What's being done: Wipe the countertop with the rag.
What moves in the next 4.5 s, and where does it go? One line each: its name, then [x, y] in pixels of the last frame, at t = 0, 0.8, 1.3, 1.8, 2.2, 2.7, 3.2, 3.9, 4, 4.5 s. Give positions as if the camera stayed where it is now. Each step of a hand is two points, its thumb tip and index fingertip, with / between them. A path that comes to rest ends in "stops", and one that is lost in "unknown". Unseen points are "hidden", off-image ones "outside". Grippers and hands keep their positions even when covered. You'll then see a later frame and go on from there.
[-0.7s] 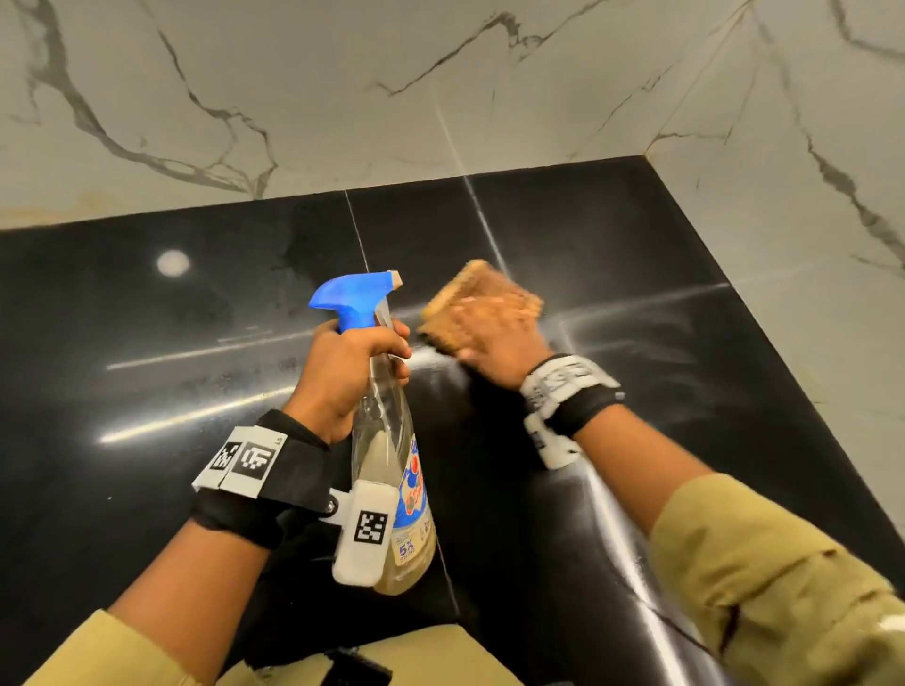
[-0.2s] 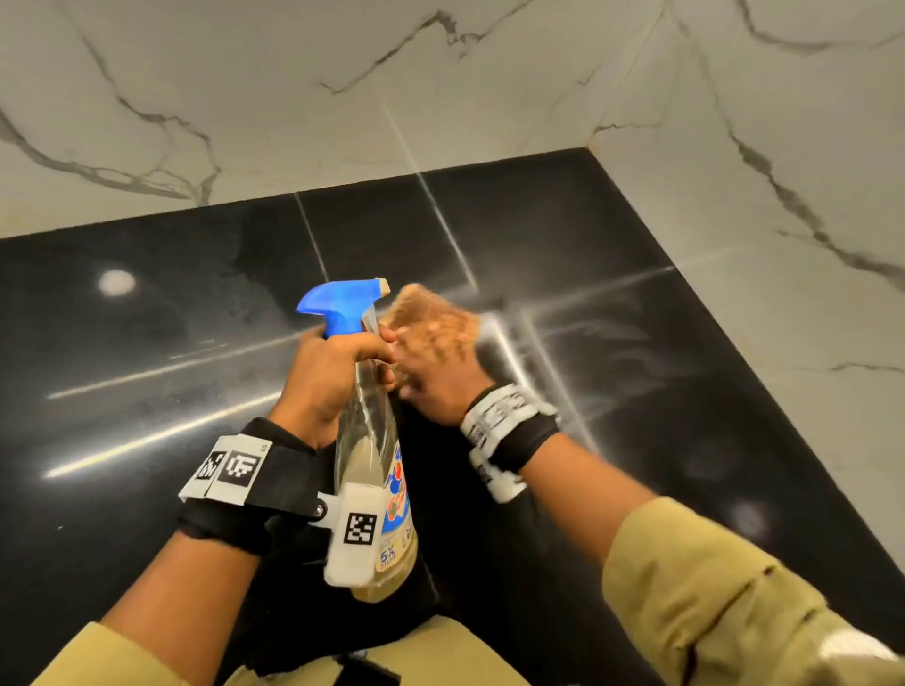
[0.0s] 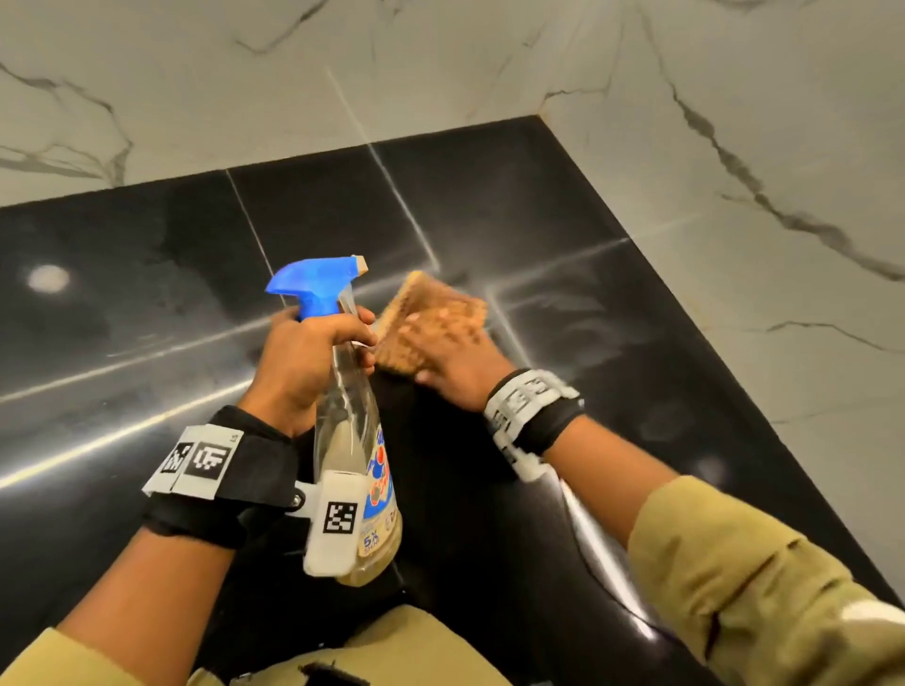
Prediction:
clear spray bottle with blue nozzle: [348, 421] [426, 444] [466, 459] [503, 485] [502, 492] [458, 489] [533, 357] [475, 331] [466, 319] [477, 336]
orange-brown checked rag: [430, 322] [565, 344] [535, 408] [703, 397] [650, 438] [654, 360] [735, 400] [584, 190] [571, 180] [566, 287]
left hand: [369, 335]/[371, 324] [459, 364]/[464, 355] [501, 387]/[508, 379] [550, 417]/[555, 411] [553, 423]/[554, 413] [498, 415]/[500, 404] [564, 305]/[572, 294] [488, 278]/[490, 267] [483, 272]/[481, 260] [501, 276]/[501, 263]
right hand: [422, 373]/[412, 330] [545, 383]/[549, 345] [521, 448]/[521, 395] [657, 406]/[675, 375] [606, 476]/[624, 429] [611, 371]/[631, 341] [698, 394]/[726, 384] [549, 199]/[571, 186] [540, 185]/[557, 170] [539, 312]/[547, 275]

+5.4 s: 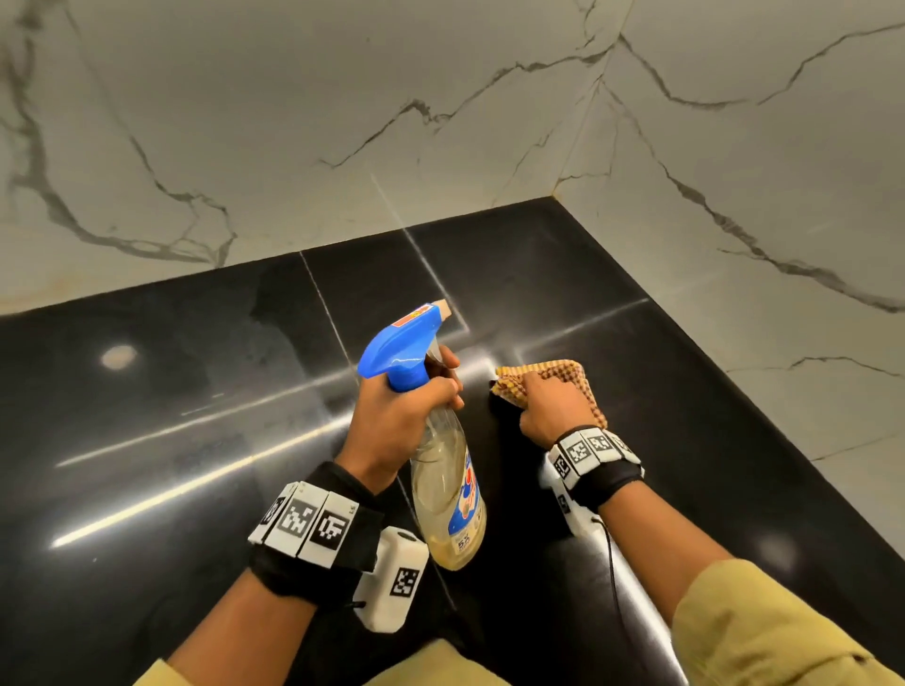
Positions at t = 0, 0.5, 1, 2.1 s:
clear spray bottle with blue nozzle: [437, 438] [190, 524] outside outside
orange-brown checked rag: [549, 389] [403, 437] outside outside
left hand: [452, 383]/[450, 370] [219, 463]/[216, 437] outside outside
right hand: [524, 409]/[521, 395] [418, 402]/[412, 397] outside outside

